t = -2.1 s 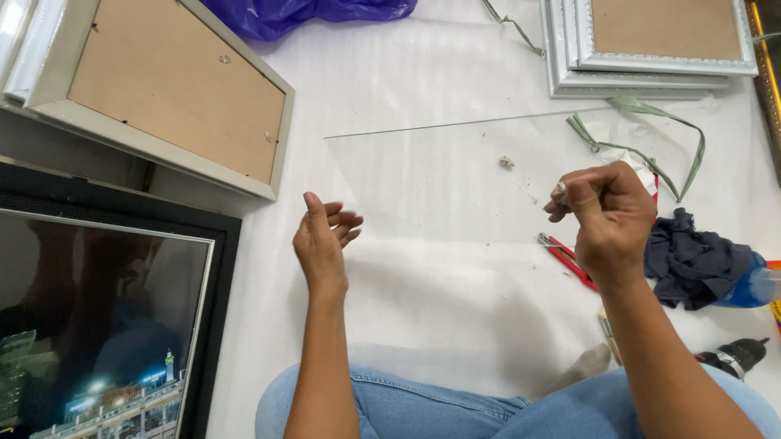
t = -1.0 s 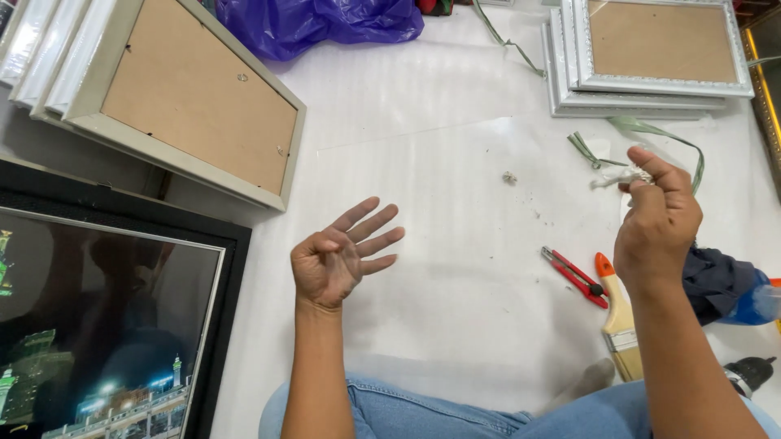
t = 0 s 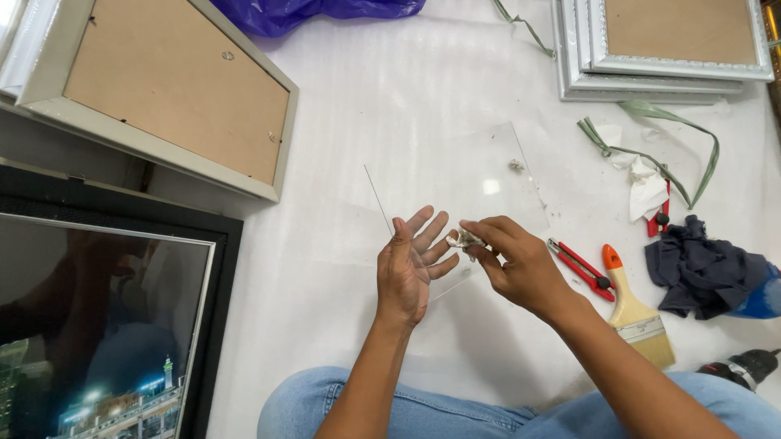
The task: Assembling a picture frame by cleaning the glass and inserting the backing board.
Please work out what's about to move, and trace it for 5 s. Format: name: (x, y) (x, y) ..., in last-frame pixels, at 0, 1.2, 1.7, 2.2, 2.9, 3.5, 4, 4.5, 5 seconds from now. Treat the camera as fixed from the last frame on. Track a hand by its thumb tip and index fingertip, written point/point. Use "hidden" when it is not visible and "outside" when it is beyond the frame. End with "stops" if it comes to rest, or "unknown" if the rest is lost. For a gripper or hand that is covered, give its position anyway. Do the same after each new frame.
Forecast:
clear glass pane: (456, 210) (459, 207) (454, 205) (454, 200) (455, 204) (469, 215) (466, 219) (478, 221) (472, 225)
crumpled dirty tissue wad: (467, 240) (431, 270) (431, 272) (432, 274) (454, 250) (461, 252) (560, 187) (514, 214) (554, 195)
left hand: (390, 217)/(429, 209) (394, 217)/(427, 209) (392, 216)/(425, 208) (389, 217)/(424, 207) (392, 223)/(426, 211) (415, 234)/(441, 220) (393, 222)/(439, 216) (386, 219)/(422, 200) (389, 217)/(419, 199)
right hand: (473, 244)/(467, 235) (440, 277)/(432, 267) (435, 277)/(430, 266) (436, 278)/(428, 273) (458, 253)/(456, 248) (450, 261)/(447, 259) (558, 186)/(558, 181) (504, 213)/(504, 213) (550, 195)/(552, 192)

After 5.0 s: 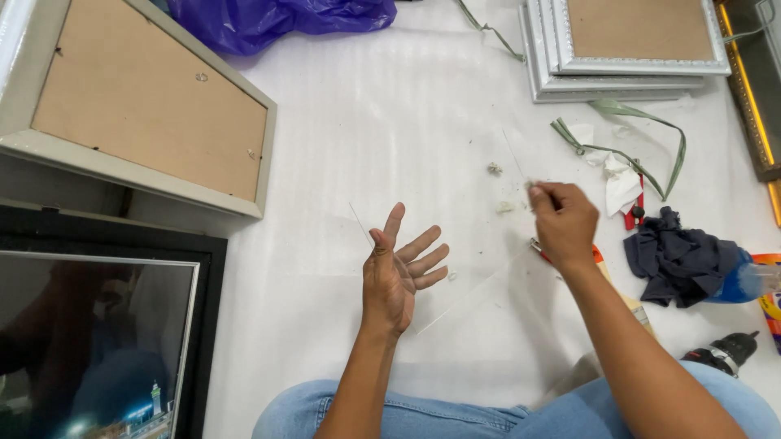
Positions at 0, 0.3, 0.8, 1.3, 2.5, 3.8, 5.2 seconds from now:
clear glass pane: (454, 226) (464, 222) (468, 229) (491, 229) (493, 236) (449, 243) (422, 241)
crumpled dirty tissue wad: (533, 191) (428, 255) (432, 247) (449, 233) (456, 215) (531, 206) (464, 231)
left hand: (371, 223)/(401, 202) (382, 229)/(417, 203) (400, 238)/(425, 220) (424, 248)/(456, 220) (427, 232)/(454, 221) (341, 207)/(375, 199) (462, 228)/(461, 217)
right hand: (530, 192)/(532, 188) (428, 260)/(428, 253) (432, 255)/(433, 254) (448, 245)/(449, 236) (455, 224)/(450, 219) (528, 194)/(518, 195) (513, 199)/(475, 205)

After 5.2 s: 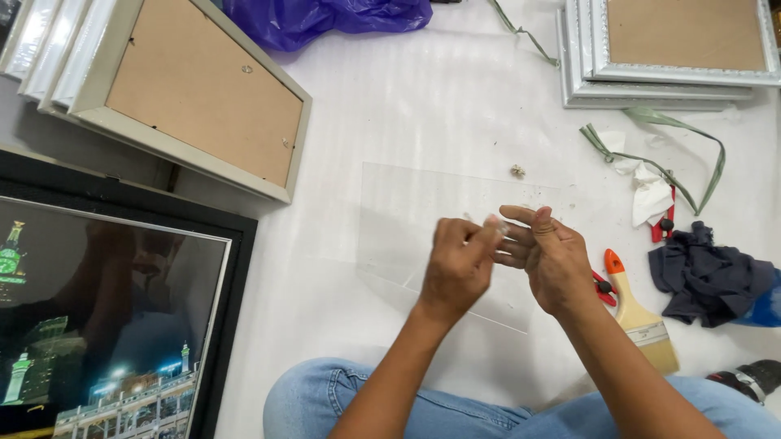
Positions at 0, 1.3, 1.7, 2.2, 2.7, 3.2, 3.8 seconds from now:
clear glass pane: (454, 241) (484, 233) (502, 216) (508, 231) (488, 243) (475, 226) (477, 215)
crumpled dirty tissue wad: (497, 227) (471, 204) (514, 236) (500, 244) (500, 244) (473, 224) (455, 239)
left hand: (495, 231)/(495, 220) (468, 213)/(473, 200) (512, 243)/(519, 233) (469, 227)/(440, 182) (398, 209)/(435, 212) (406, 212)/(436, 205) (402, 211)/(427, 204)
right hand: (549, 207)/(510, 211) (596, 191)/(550, 202) (621, 184)/(572, 190) (614, 181)/(571, 197) (596, 175)/(589, 174) (478, 239)/(476, 233) (460, 263)/(451, 259)

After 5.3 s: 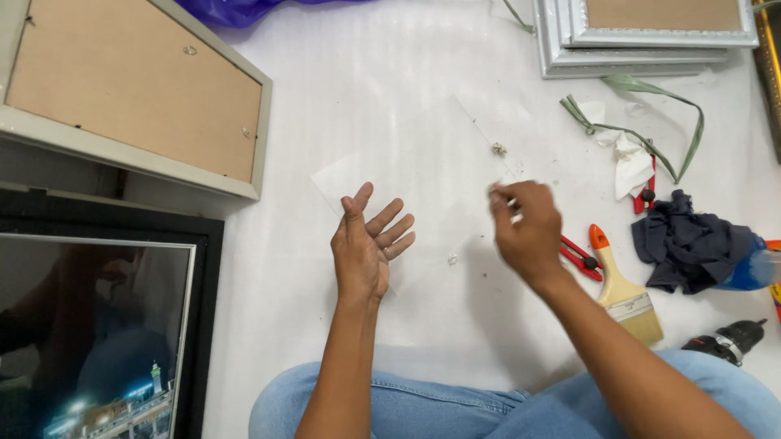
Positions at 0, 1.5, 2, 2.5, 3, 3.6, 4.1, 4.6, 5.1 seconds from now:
clear glass pane: (421, 195) (448, 227) (464, 237) (470, 244) (487, 244) (492, 256) (485, 257) (468, 248) (425, 227)
crumpled dirty tissue wad: (504, 199) (527, 186) (527, 190) (519, 196) (510, 195) (525, 188) (432, 250) (566, 181) (502, 207)
left hand: (340, 195)/(369, 186) (358, 208)/(405, 202) (375, 216)/(421, 211) (382, 216)/(428, 216) (407, 217)/(447, 220) (413, 219)/(453, 224) (397, 221)/(444, 237) (395, 209)/(424, 217) (336, 198)/(371, 194)
right hand: (490, 204)/(490, 205) (519, 190)/(520, 188) (510, 193)/(512, 192) (497, 192)/(500, 193) (492, 197)/(492, 197) (505, 187)/(508, 185) (432, 253)/(434, 261) (545, 179)/(548, 178) (486, 213)/(489, 211)

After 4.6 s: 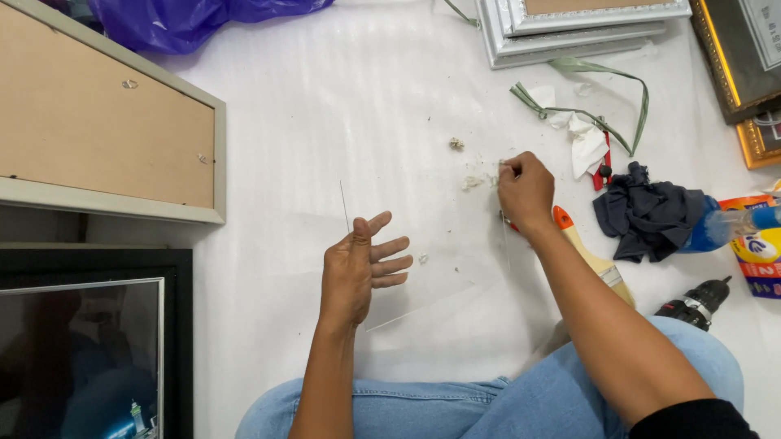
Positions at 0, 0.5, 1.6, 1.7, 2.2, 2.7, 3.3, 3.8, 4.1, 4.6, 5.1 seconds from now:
clear glass pane: (430, 244) (385, 230) (410, 225) (413, 230) (436, 236) (401, 229) (316, 188) (321, 189) (324, 185) (359, 194) (404, 203)
crumpled dirty tissue wad: (506, 168) (452, 200) (488, 170) (501, 169) (499, 163) (456, 185) (426, 236) (448, 130) (470, 165) (462, 157) (421, 196)
small dirty tissue scrap: (455, 144) (455, 144) (455, 144) (455, 144) (455, 144) (455, 144) (455, 144) (442, 135) hidden hidden hidden
left hand: (351, 215)/(385, 219) (291, 211)/(331, 204) (329, 211)/(365, 205) (330, 214)/(367, 209) (367, 217)/(396, 215) (311, 215)/(348, 208) (210, 214)/(255, 195) (228, 196)/(274, 186) (231, 197)/(278, 186) (257, 201)/(312, 184) (300, 209)/(360, 189)
right hand: (500, 168)/(503, 167) (449, 208)/(451, 206) (486, 179)/(489, 177) (490, 174)/(493, 173) (495, 168)/(497, 166) (454, 191)/(457, 191) (436, 239)/(428, 232) (469, 133)/(452, 129) (476, 175)/(464, 161) (462, 164)/(460, 150) (418, 204)/(410, 201)

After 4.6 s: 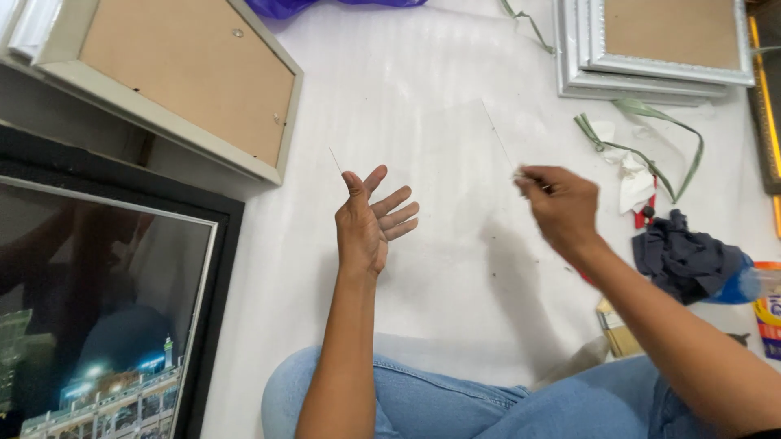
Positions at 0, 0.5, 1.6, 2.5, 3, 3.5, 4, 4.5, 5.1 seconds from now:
clear glass pane: (427, 189) (468, 206) (469, 224) (454, 224) (458, 216) (469, 222) (481, 239) (458, 222) (453, 225)
crumpled dirty tissue wad: (521, 178) (484, 202) (417, 178) (428, 241) (544, 202) (510, 184) (481, 171) (565, 214) (558, 223)
left hand: (338, 173)/(380, 171) (376, 189)/(425, 186) (380, 191)/(445, 208) (362, 191)/(427, 194) (367, 189)/(418, 191) (378, 188)/(428, 191) (405, 190)/(444, 203) (411, 182)/(424, 192) (395, 184)/(413, 186)
right hand: (519, 184)/(522, 171) (478, 210)/(473, 206) (423, 185)/(418, 182) (434, 247)/(428, 243) (540, 208)/(542, 208) (508, 190)/(509, 190) (485, 173)/(485, 172) (576, 226)/(579, 207) (646, 198)/(646, 194)

